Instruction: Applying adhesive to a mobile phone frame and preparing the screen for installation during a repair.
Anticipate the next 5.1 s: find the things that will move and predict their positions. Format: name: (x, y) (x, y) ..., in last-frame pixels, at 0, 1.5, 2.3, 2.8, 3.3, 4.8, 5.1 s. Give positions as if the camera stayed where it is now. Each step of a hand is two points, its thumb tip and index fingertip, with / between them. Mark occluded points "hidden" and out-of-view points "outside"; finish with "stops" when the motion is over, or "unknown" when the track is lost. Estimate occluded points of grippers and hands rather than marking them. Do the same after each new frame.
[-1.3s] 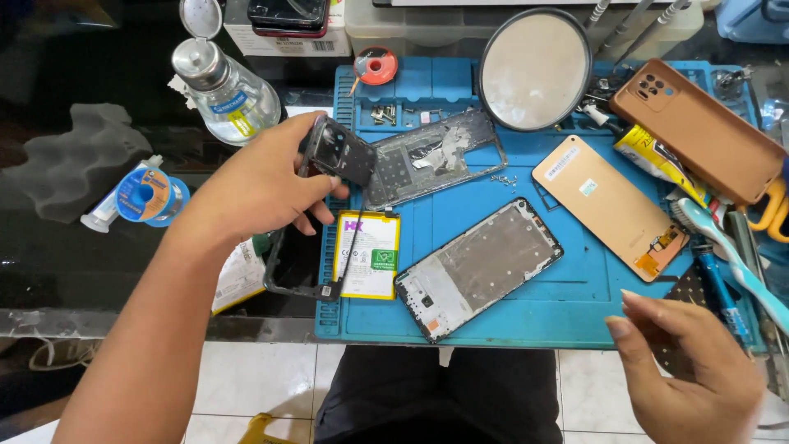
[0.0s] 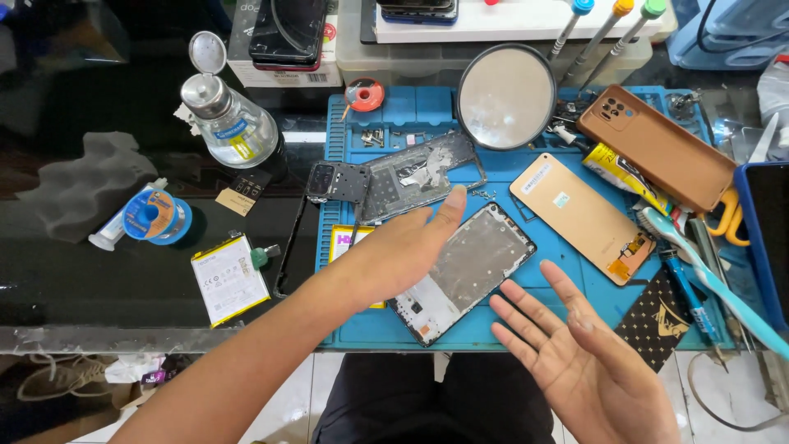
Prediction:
phone chassis with silver metal plate: (466, 271) (484, 269) (477, 267) (476, 262) (481, 252) (474, 262) (475, 267)
left hand: (461, 183)/(449, 238) (443, 227)/(521, 228) (444, 230)/(505, 221) (434, 226)/(496, 211) (424, 232)/(512, 213) (431, 224)/(502, 217) (429, 225)/(508, 223)
right hand: (573, 309)/(539, 260) (635, 273)/(593, 236) (621, 265)/(603, 218) (613, 265)/(606, 220) stops

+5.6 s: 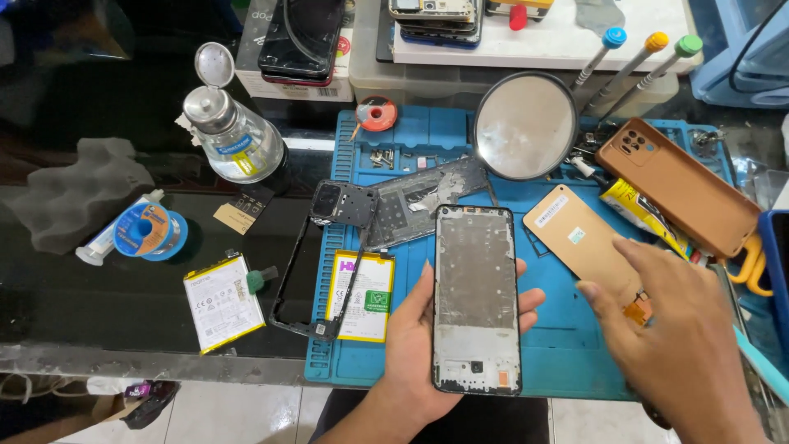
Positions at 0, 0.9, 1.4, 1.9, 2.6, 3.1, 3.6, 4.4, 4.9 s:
phone screen with copper-colored back: (592, 248) (587, 247) (586, 240) (613, 248) (660, 264) (642, 268) (629, 257) (626, 279) (622, 284)
right hand: (590, 292)/(617, 241) (575, 289)/(584, 231) (597, 280)/(588, 234) (641, 258)/(630, 199) (643, 255)/(578, 238) (620, 263)/(559, 243) (630, 295)/(609, 234) (646, 308)/(584, 245) (646, 304)/(578, 245)

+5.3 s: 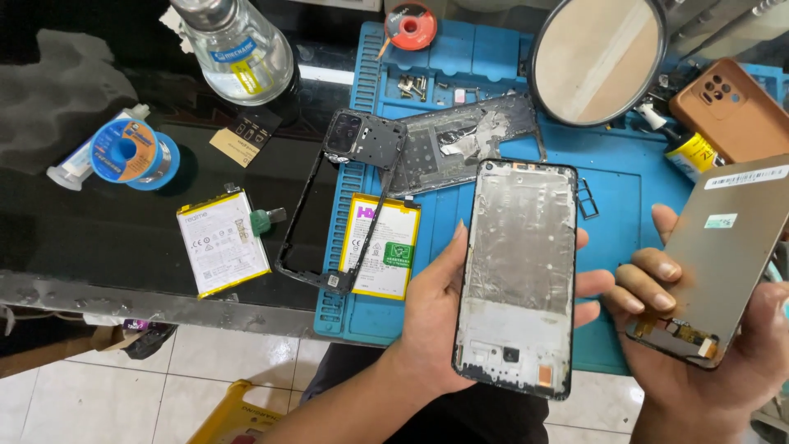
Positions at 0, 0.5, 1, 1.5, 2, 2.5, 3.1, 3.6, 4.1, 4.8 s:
phone chassis with silver metal plate: (518, 276) (533, 279) (521, 283) (537, 276) (519, 274) (516, 273) (508, 276) (511, 281) (523, 274) (523, 273)
phone screen with copper-colored back: (713, 261) (728, 263) (734, 263) (738, 264) (739, 267) (738, 268) (738, 268) (742, 271) (753, 271) (759, 275)
left hand: (464, 220)/(567, 223) (473, 233)/(583, 233) (468, 224)/(574, 224) (487, 240)/(551, 216) (458, 218)/(569, 225) (458, 215)/(565, 224) (454, 218)/(562, 227) (462, 223)/(564, 229) (473, 222)/(574, 228) (469, 217)/(578, 229)
right hand: (768, 290)/(658, 211) outside/(669, 209) outside/(672, 210) outside/(673, 212) outside/(672, 214) outside/(671, 215) outside/(673, 215) outside/(678, 216) outside/(689, 220) outside/(692, 218)

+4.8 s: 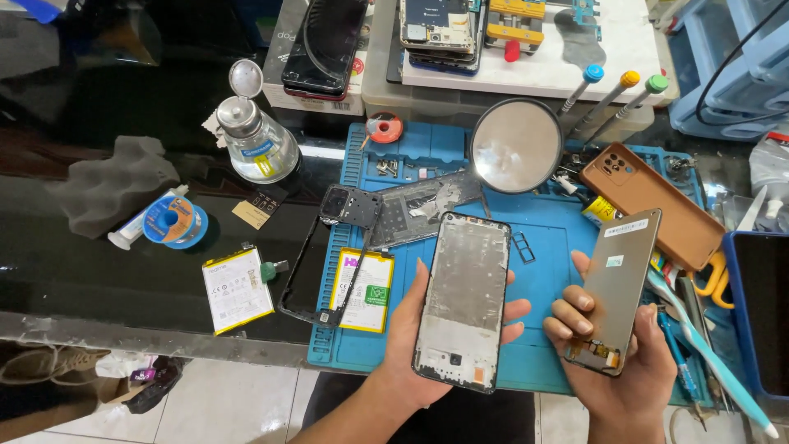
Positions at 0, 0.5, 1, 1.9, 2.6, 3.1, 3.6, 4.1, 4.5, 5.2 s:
phone chassis with silver metal plate: (464, 301) (471, 298) (472, 297) (470, 297) (470, 300) (488, 354) (488, 359) stops
phone screen with copper-colored back: (614, 292) (611, 290) (558, 291) (563, 290) (543, 285) (602, 265) (598, 257) (591, 261) stops
left hand: (422, 260)/(501, 267) (435, 264)/(502, 271) (439, 276)/(478, 257) (435, 278)/(480, 261) (434, 279)/(491, 268) (443, 326)/(532, 304) (447, 329)/(518, 296) (446, 328)/(517, 301) stops
right hand: (651, 305)/(577, 256) (650, 304)/(575, 255) (553, 322)/(571, 258) (563, 329)/(589, 254) (541, 332)/(571, 247) (605, 300)/(606, 245) (591, 289)/(623, 232) (583, 292)/(610, 231) stops

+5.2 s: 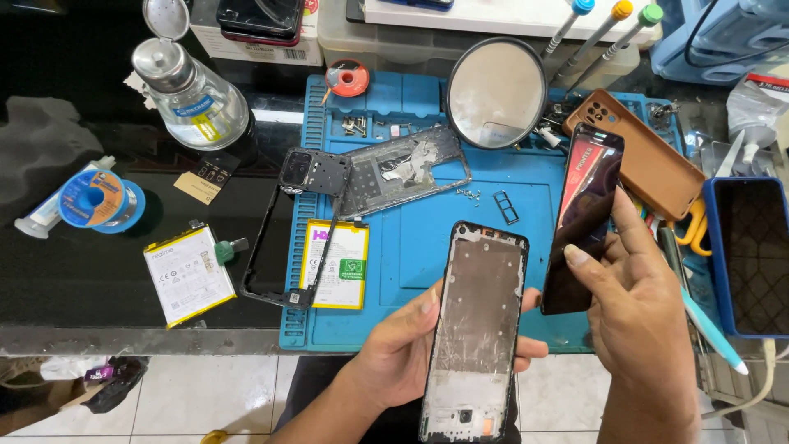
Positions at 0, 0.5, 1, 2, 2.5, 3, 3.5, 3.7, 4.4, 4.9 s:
phone chassis with silver metal plate: (475, 335) (473, 328) (473, 327) (460, 283) (447, 280) (445, 280) (443, 279) stops
phone screen with copper-colored back: (582, 220) (587, 217) (586, 218) (538, 251) (499, 268) (496, 269) (491, 270) (490, 270) (484, 270) (481, 270)
left hand: (437, 303)/(506, 269) (436, 296)/(506, 265) (434, 294)/(504, 265) (431, 268)/(466, 223) (430, 269)/(456, 227) (427, 268)/(456, 231) (428, 268)/(455, 232) (427, 267)/(458, 227) (426, 269)/(457, 224) (425, 270)/(457, 220)
right hand: (574, 252)/(606, 181) (573, 252)/(614, 181) (572, 252)/(619, 179) (537, 298)/(576, 199) (499, 315)/(536, 219) (498, 317)/(534, 222) (495, 316)/(530, 222) (496, 314)/(531, 221) (491, 313)/(525, 218) (489, 314)/(523, 219)

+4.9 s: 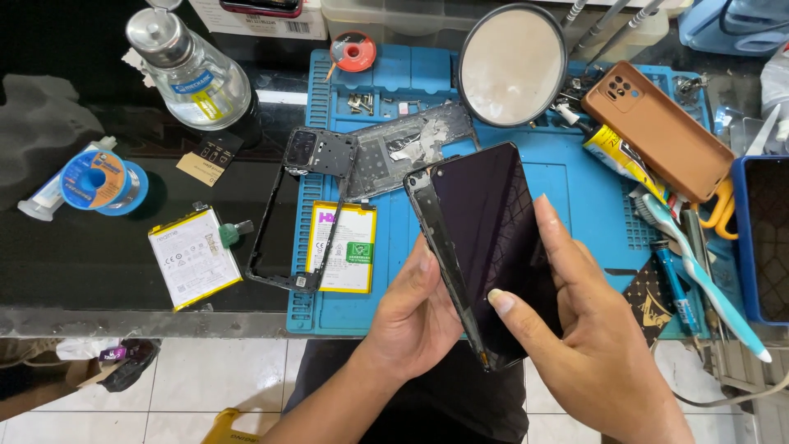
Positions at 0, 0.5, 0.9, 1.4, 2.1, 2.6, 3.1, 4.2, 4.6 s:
right hand: (502, 302)/(540, 202) (499, 301)/(538, 201) (496, 301)/(533, 202) (495, 303)/(530, 202) (492, 302)/(529, 202) (493, 301)/(526, 203) stops

